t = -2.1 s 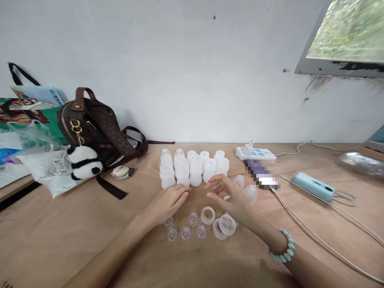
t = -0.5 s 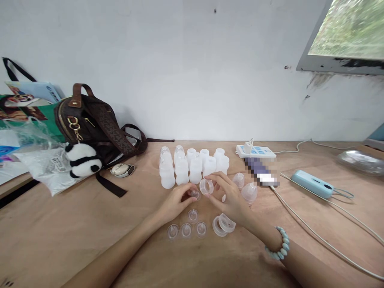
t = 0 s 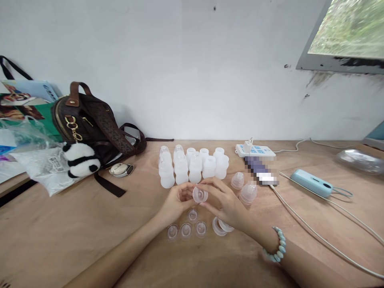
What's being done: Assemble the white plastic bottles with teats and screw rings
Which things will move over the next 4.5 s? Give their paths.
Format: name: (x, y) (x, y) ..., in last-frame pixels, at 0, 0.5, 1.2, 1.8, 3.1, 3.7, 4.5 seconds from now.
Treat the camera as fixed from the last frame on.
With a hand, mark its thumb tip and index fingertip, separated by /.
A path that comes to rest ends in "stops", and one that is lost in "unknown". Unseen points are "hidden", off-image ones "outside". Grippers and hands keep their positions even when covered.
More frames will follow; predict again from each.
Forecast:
clear silicone teat: (199, 194) (200, 194) (200, 196) (200, 206) (201, 200) (211, 192) (217, 182)
translucent screw ring: (200, 194) (201, 193) (199, 196) (196, 204) (196, 200) (206, 192) (212, 182)
white plastic bottle: (191, 154) (191, 154) (191, 154) (191, 154) (191, 154) (191, 154) (194, 178)
left hand: (205, 202)/(201, 191) (202, 201)/(195, 184) (206, 204)/(204, 188) (204, 216)/(199, 200) (202, 208)/(197, 190) (189, 151)/(197, 145) (197, 170)/(200, 164)
right hand: (202, 201)/(194, 188) (202, 200)/(196, 188) (205, 197)/(210, 205) (202, 205)/(214, 214) (197, 212)/(196, 191) (205, 199)/(204, 186) (210, 189)/(211, 178)

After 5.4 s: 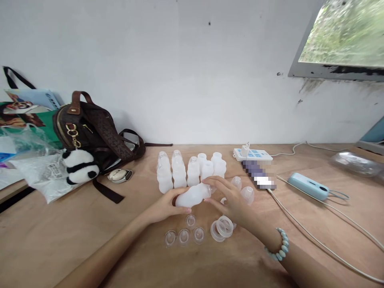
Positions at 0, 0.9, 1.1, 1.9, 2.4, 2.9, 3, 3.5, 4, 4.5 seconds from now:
translucent screw ring: (206, 190) (204, 196) (204, 196) (207, 185) (211, 195) (202, 193) (204, 197) (211, 197) (209, 193) (208, 188)
white plastic bottle: (191, 197) (183, 199) (182, 199) (188, 190) (191, 197) (185, 198) (185, 200) (191, 202) (190, 200) (188, 197)
clear dome cap: (236, 183) (236, 183) (236, 183) (236, 183) (236, 183) (236, 183) (236, 183) (236, 183) (236, 178) (236, 174)
left hand: (193, 211)/(197, 194) (182, 184)/(190, 199) (182, 185)/(190, 200) (189, 196)/(189, 183) (189, 205)/(195, 193) (184, 185)/(190, 195) (185, 186)/(191, 197) (191, 211)/(191, 194) (191, 208)/(189, 191) (190, 204)/(186, 188)
right hand: (206, 197)/(203, 184) (209, 198)/(199, 193) (209, 198)/(198, 194) (208, 192)/(207, 181) (208, 186)/(217, 203) (206, 202)/(197, 191) (206, 202)/(198, 193) (205, 192)/(211, 198) (221, 177)/(222, 177) (238, 170)/(239, 169)

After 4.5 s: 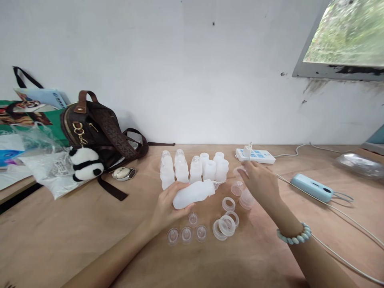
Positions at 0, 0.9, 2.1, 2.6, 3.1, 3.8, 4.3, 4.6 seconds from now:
clear silicone teat: (217, 185) (219, 193) (200, 180) (199, 171) (196, 161) stops
translucent screw ring: (210, 187) (212, 195) (200, 185) (199, 175) (196, 166) stops
white plastic bottle: (190, 195) (193, 200) (200, 194) (200, 183) (196, 174) stops
clear dome cap: (238, 174) (221, 194) (200, 178) (199, 169) (196, 160) stops
clear silicone teat: (193, 219) (193, 219) (193, 219) (193, 219) (193, 219) (197, 211) (199, 206) (199, 208)
translucent screw ring: (227, 225) (227, 225) (227, 225) (227, 225) (227, 225) (224, 216) (200, 207) (199, 208)
right hand: (240, 169)/(241, 169) (207, 206)/(203, 186) (207, 197)/(213, 199) (204, 201)/(201, 200) (203, 205)/(199, 197) (222, 230)/(220, 215) (198, 217)/(196, 198) (201, 208)/(201, 208)

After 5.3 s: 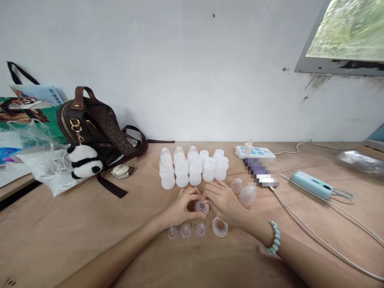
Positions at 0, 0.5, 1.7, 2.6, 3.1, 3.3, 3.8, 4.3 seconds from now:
clear silicone teat: (202, 206) (202, 205) (202, 207) hidden hidden hidden hidden (220, 182)
translucent screw ring: (202, 208) (202, 207) (202, 208) (209, 186) (204, 193) (207, 192) (213, 187) (213, 184)
white plastic bottle: (209, 170) (209, 169) (191, 188) (189, 187) (188, 191) (189, 190) (194, 194) (193, 190)
left hand: (209, 219)/(205, 207) (208, 218)/(211, 199) (185, 196)/(184, 187) (178, 185)/(184, 195) (178, 182)/(186, 191) (178, 183)/(183, 191) (192, 205)/(187, 192) (190, 200)/(187, 191)
right hand: (204, 197)/(206, 203) (214, 170)/(211, 167) (201, 215)/(200, 204) (215, 188)/(206, 188) (208, 198)/(203, 203) (208, 197)/(203, 191) (213, 178)/(210, 186) (214, 180)/(210, 177)

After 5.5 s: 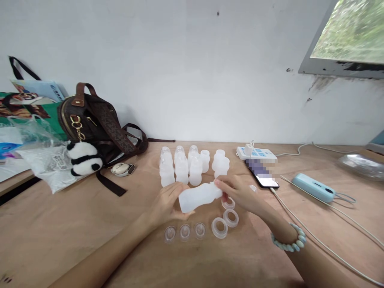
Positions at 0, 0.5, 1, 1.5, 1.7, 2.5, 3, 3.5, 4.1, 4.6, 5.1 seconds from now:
clear silicone teat: hidden (222, 181) (223, 183) (223, 190) (224, 190) (224, 186) (218, 162) (211, 156) stops
translucent screw ring: (217, 190) (214, 185) (215, 185) (215, 191) (215, 191) (216, 188) (217, 168) (210, 162) stops
white plastic bottle: (196, 197) (194, 193) (192, 193) (192, 196) (192, 197) (197, 196) (216, 178) (209, 171) stops
clear dome cap: hidden (238, 180) (226, 183) (225, 189) (225, 189) (226, 186) (218, 161) (211, 155) stops
clear silicone teat: (170, 233) (170, 233) (170, 233) (170, 233) (170, 233) (170, 233) (170, 233) (170, 233) (181, 209) (199, 198) (201, 203)
translucent screw ring: (228, 202) (228, 202) (228, 202) (228, 202) (228, 202) (228, 202) (228, 202) (228, 202) (226, 200) (202, 198) (201, 204)
left hand: (194, 210)/(191, 192) (192, 204)/(188, 189) (191, 204)/(187, 189) (192, 208)/(188, 190) (192, 210)/(189, 191) (197, 207)/(195, 195) (196, 202)/(198, 194) (194, 209)/(193, 210) (185, 214)/(184, 211) (206, 214)/(202, 192) (208, 213)/(204, 203)
right hand: (215, 180)/(223, 194) (242, 176)/(243, 178) (221, 181)/(218, 178) (210, 201)/(208, 186) (212, 201)/(209, 184) (214, 196)/(215, 176) (216, 177)/(216, 162) (212, 165)/(214, 152) (225, 195)/(228, 199) (203, 204)/(197, 195) (203, 200)/(203, 203)

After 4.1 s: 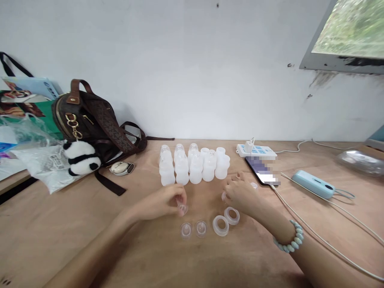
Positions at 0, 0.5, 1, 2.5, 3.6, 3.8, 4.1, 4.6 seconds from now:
clear silicone teat: (182, 208) (199, 196) (202, 201) (206, 202) (207, 200) (224, 183) (221, 191) (221, 192)
translucent screw ring: (227, 198) (203, 197) (202, 203) (205, 204) (206, 202) (219, 183) (216, 190) (215, 192)
white plastic bottle: (205, 154) (205, 154) (205, 154) hidden (190, 182) (191, 185) (193, 192) (194, 194)
left hand: (186, 213)/(184, 209) (207, 212)/(203, 190) (209, 212)/(205, 202) (207, 213)/(207, 193) (191, 188)/(186, 179) (188, 187)/(185, 182) (188, 186)/(190, 188) (189, 187)/(190, 191)
right hand: (226, 193)/(228, 196) (204, 203)/(198, 193) (204, 198)/(204, 201) unknown

